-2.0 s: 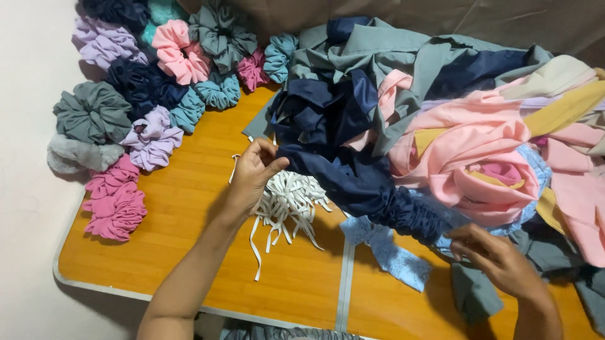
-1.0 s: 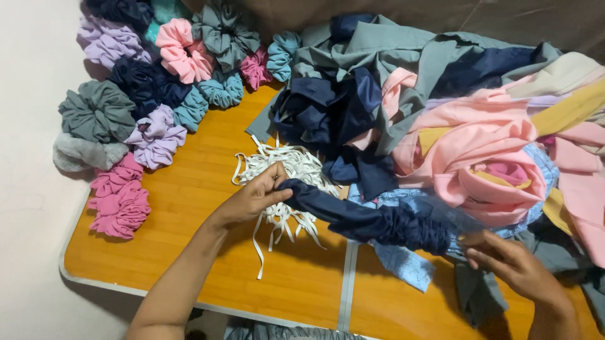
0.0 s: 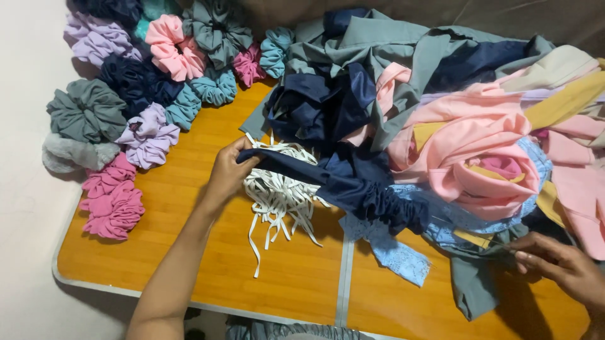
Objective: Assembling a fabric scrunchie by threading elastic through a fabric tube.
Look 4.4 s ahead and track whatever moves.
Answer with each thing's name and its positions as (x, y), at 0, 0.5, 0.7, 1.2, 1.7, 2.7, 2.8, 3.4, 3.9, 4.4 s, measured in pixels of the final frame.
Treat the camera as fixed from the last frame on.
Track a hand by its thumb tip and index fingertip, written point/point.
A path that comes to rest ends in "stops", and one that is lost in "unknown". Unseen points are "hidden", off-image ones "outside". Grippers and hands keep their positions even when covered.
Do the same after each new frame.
navy satin fabric tube: (340, 187) (337, 181) (319, 212) (325, 200) (340, 183) (338, 203) (338, 202) (343, 200) (346, 199) (347, 215)
thin wire loop turner: (487, 244) (482, 252) (432, 242) (469, 249) (457, 239) hidden hidden hidden hidden hidden
left hand: (260, 156)/(246, 161) (253, 151)/(247, 164) (300, 175)/(291, 177) (229, 153)/(226, 153) (281, 163)/(281, 159) (337, 232)/(335, 231) (337, 234)/(331, 232) (340, 233)/(328, 230) (347, 223)/(345, 219) (336, 239)/(346, 232)
right hand: (518, 256)/(504, 252) (513, 265)/(500, 260) (460, 257)/(451, 240) (496, 260)/(486, 270) (486, 254)/(475, 254) (345, 217)/(343, 214) (346, 215)/(343, 215) (353, 213)/(354, 209) (354, 211)/(353, 208) (357, 214)/(357, 214)

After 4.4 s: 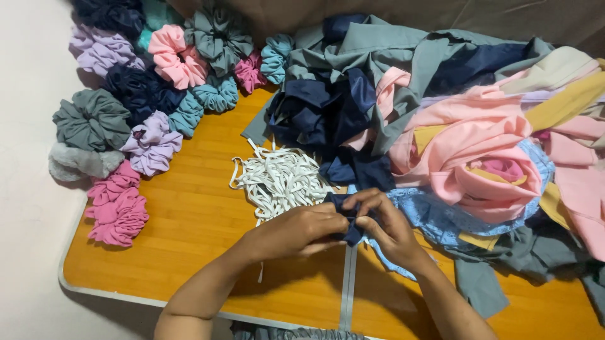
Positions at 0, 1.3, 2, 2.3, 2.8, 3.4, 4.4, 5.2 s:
navy satin fabric tube: (348, 217) (359, 224) (359, 226) (354, 214) (355, 217) (346, 213) (335, 193) (321, 206)
left hand: (337, 241)/(346, 234) (352, 212)/(346, 210) (353, 221)/(352, 217) (330, 189)/(328, 188) (344, 214)/(349, 200) (331, 196)/(315, 189) (261, 157)/(260, 118) (291, 196)/(307, 187)
right hand: (358, 216)/(357, 216) (356, 215)/(356, 210) (365, 214)/(368, 214) (370, 211)/(372, 212) (360, 214)/(367, 210) (360, 211)/(364, 210) (373, 252)/(372, 197) (402, 249)/(413, 203)

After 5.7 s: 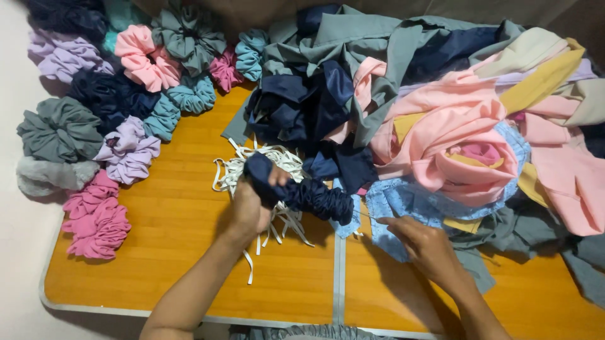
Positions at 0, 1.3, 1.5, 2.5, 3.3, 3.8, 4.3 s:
navy satin fabric tube: (301, 194) (214, 164) (245, 185) (320, 202) (343, 197) (333, 169) (344, 184)
thin wire loop turner: (383, 222) (423, 237) (410, 218) (354, 196) (337, 191) stops
left hand: (262, 169)/(272, 177) (197, 142)/(214, 158) (216, 153)/(231, 168) (277, 174)/(281, 176) (323, 210)/(325, 183) (260, 174)/(245, 115) (301, 169)/(310, 156)
right hand: (393, 234)/(381, 221) (449, 248)/(433, 239) (442, 240)/(430, 229) (370, 224)/(358, 205) (376, 208)/(373, 198) (416, 216)/(428, 213) (393, 219)/(410, 221)

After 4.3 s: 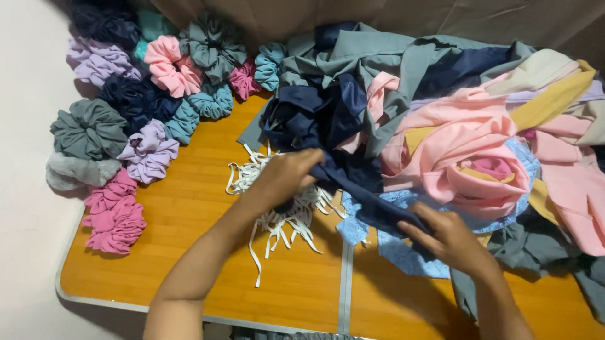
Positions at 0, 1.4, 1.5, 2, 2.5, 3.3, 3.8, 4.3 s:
navy satin fabric tube: (354, 192) (338, 155) (358, 182) (306, 195) (355, 217) (295, 109) (298, 135) (300, 134)
left hand: (313, 176)/(322, 163) (311, 174)/(299, 100) (336, 205)/(364, 144) (274, 120)/(286, 117) (349, 206)/(374, 194) (256, 77)/(250, 67) (369, 199)/(369, 176) (358, 204)/(370, 186)
right hand: (402, 228)/(419, 230) (411, 231)/(417, 210) (404, 224)/(411, 183) (410, 221)/(415, 218) (396, 226)/(397, 209) (444, 224)/(454, 214) (394, 200)/(399, 192) (384, 207)/(391, 195)

